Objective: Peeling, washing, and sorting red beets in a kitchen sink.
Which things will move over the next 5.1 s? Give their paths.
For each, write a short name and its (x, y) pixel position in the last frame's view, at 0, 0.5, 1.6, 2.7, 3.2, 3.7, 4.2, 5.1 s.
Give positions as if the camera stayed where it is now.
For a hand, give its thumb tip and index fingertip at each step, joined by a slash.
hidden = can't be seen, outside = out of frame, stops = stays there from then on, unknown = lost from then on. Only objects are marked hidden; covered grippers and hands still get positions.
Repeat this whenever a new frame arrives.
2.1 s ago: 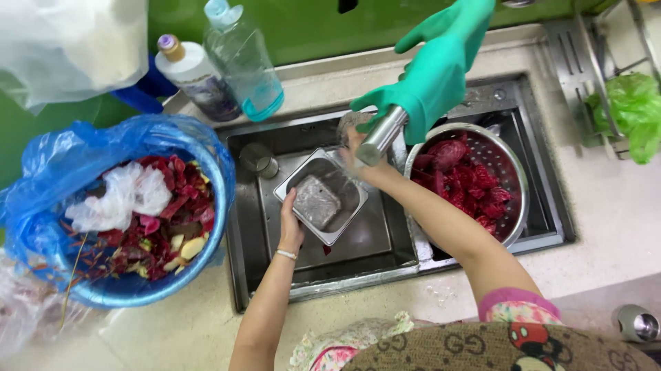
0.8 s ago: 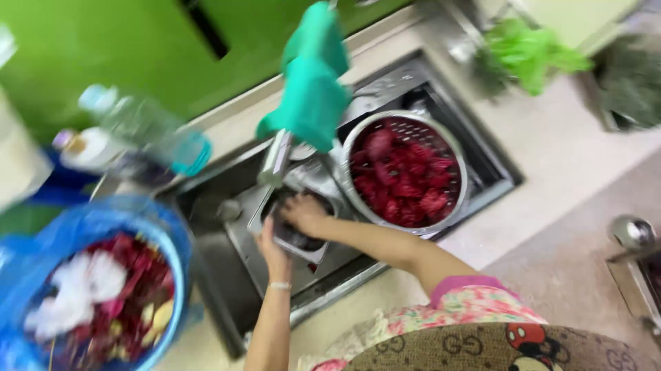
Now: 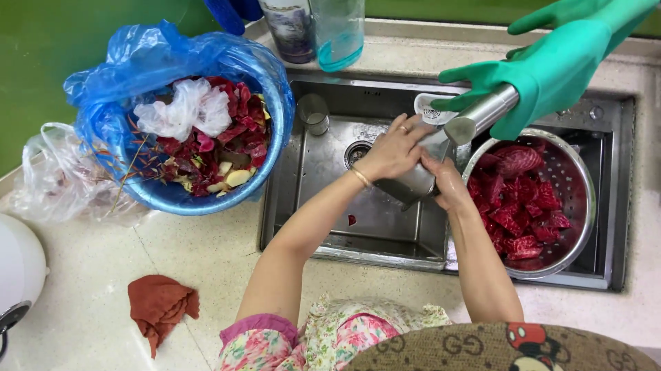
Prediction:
square stainless steel pan: (411, 173) (360, 172) (352, 134) (377, 173) (343, 157) (367, 161) (341, 159) (321, 167)
left hand: (418, 144)/(423, 124) (336, 152)/(347, 150) (318, 123)/(330, 125) (342, 166)/(351, 166) (351, 185)/(326, 139) (368, 183)/(361, 128) (367, 191)/(365, 146) (351, 176)/(345, 145)
right hand: (423, 154)/(416, 150) (412, 153)/(414, 147) (395, 138)/(413, 125) (414, 149)/(419, 132) (510, 93)/(522, 86) (536, 156)/(548, 142) (549, 186)/(557, 173) (504, 181)/(527, 162)

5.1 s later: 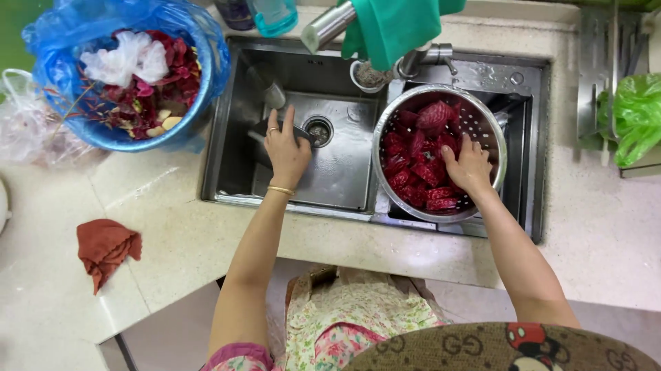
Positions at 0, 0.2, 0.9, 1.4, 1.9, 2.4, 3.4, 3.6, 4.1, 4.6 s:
square stainless steel pan: (277, 138) (298, 124) (324, 142) (321, 134) (313, 145) (323, 182) (351, 244) stops
cut red beet pieces: (426, 159) (426, 159) (426, 159) (426, 159) (426, 159) (426, 159) (429, 158) (431, 157) (432, 150) (441, 151)
metal faucet handle: (445, 57) (445, 57) (452, 84) (455, 90) (439, 53) stops
left hand: (298, 141)/(290, 109) (300, 150)/(293, 129) (333, 170)/(333, 159) (306, 135)/(307, 128) (294, 131)/(297, 135) (327, 214)/(320, 214) (422, 204)/(406, 142) (427, 193)/(408, 132) (455, 167)/(434, 126) (465, 171)/(447, 119)
right hand: (443, 149)/(466, 134) (448, 148)/(468, 133) (455, 85)/(461, 71) (452, 86)/(461, 96) (478, 120)/(483, 109) (447, 141)/(462, 139) (445, 133)/(451, 141) (447, 136)/(450, 144) (453, 137)/(449, 131) (469, 133)/(464, 120)

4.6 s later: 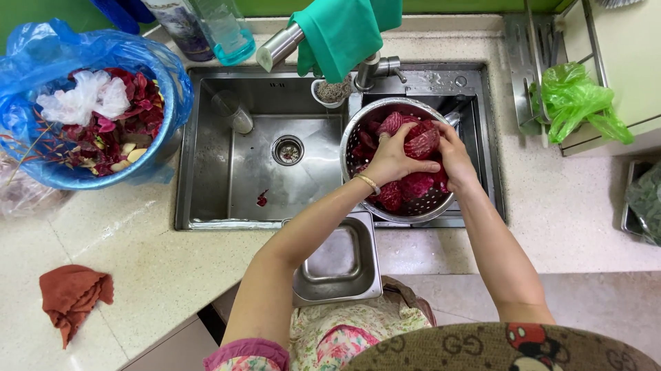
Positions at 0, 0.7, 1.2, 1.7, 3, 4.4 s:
square stainless steel pan: (335, 260) (335, 260) (335, 260) (335, 260) (327, 258) (319, 260)
cut red beet pieces: (411, 155) (327, 250) (329, 257) (329, 257) (329, 257) (334, 247)
left hand: (435, 173)/(412, 124) (314, 278)/(303, 230) (389, 207)/(375, 147) (389, 199)/(380, 151) (340, 221)/(342, 199) (337, 265)/(327, 210)
right hand: (434, 136)/(429, 124) (341, 237)/(330, 221) (404, 150)/(423, 141) (394, 160)/(394, 154) (382, 204)/(395, 169) (337, 241)/(339, 215)

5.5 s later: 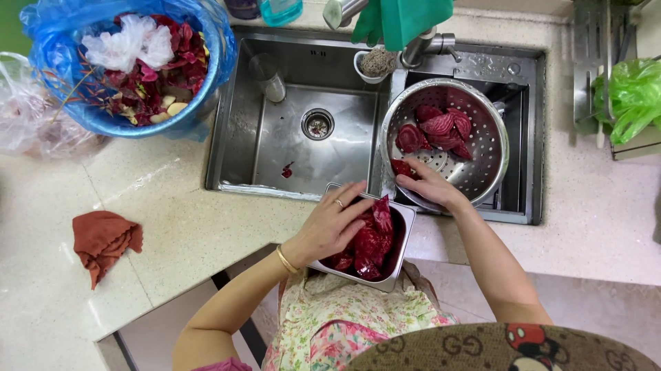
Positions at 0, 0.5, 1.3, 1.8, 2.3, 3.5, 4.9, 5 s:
square stainless steel pan: (364, 237) (355, 235) (359, 230) (360, 230) (364, 227) (368, 224) stops
cut red beet pieces: (367, 239) (367, 239) (364, 232) (362, 230) (362, 230) (362, 227) (365, 220) (365, 220)
left hand: (361, 224)/(369, 202) (325, 195)/(327, 174) (362, 225)/(365, 192) (352, 204)/(357, 174) (331, 194)/(337, 186) (350, 220)/(353, 190) (343, 232)/(331, 197) (328, 223)/(314, 191)
right hand: (400, 175)/(402, 159) (426, 162)/(421, 142) (391, 208)/(396, 196) (398, 154)/(409, 124) (420, 163)/(428, 147) (369, 221)/(371, 198) (410, 176)/(414, 159) (406, 173)/(401, 165)

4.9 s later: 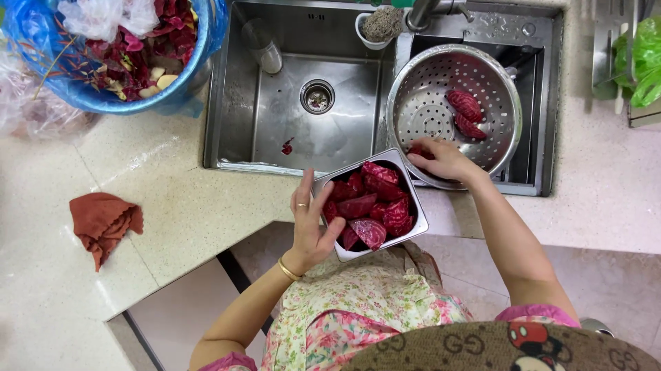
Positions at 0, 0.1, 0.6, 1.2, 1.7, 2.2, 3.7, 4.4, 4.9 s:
square stainless steel pan: (369, 204) (368, 208) (365, 210) (371, 210) (367, 212) (373, 211) (379, 211) (380, 213) (388, 205)
cut red beet pieces: (369, 206) (369, 206) (369, 206) (373, 215) (371, 216) (373, 212) (373, 212) (382, 215) (387, 205)
left hand: (343, 221)/(331, 185) (328, 212)/(312, 180) (310, 190)/(302, 165) (381, 194)/(390, 169) (365, 191)/(382, 175) (327, 182)/(329, 162) (353, 163)/(362, 143) (377, 201)/(381, 175) (342, 227)/(356, 166)
right hand: (412, 160)/(417, 142) (408, 157)/(403, 149) (410, 173)/(407, 153) (391, 201)/(395, 175) (389, 218)/(394, 195) (418, 151)/(434, 113) (454, 155)/(459, 145) (400, 209)/(395, 188) (442, 184)/(429, 180)

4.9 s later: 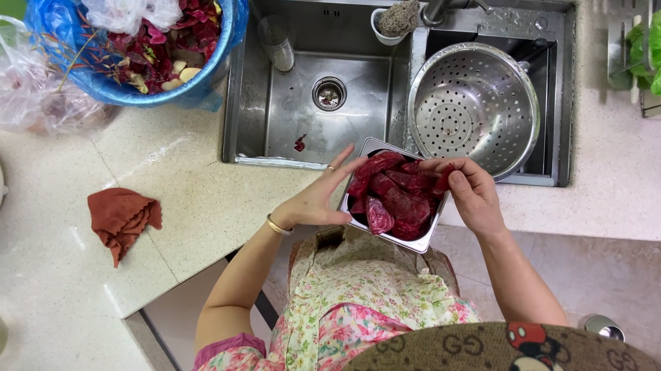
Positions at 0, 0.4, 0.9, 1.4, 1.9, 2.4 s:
square stainless steel pan: (398, 196) (396, 190) (401, 192) (402, 194) (416, 205) (571, 177)
cut red beet pieces: (397, 196) (395, 190) (401, 186) (400, 194) (416, 205) (569, 177)
left hand: (351, 217)/(366, 156) (355, 206)/(370, 162) (354, 203)/(363, 166) (347, 181)/(345, 154) (369, 209)/(378, 184) (507, 170)/(528, 146)
right hand: (453, 174)/(439, 170) (368, 234)/(381, 210) (364, 220)/(379, 214) (452, 189)/(460, 160) (463, 203)/(456, 203) (625, 201)/(612, 200)

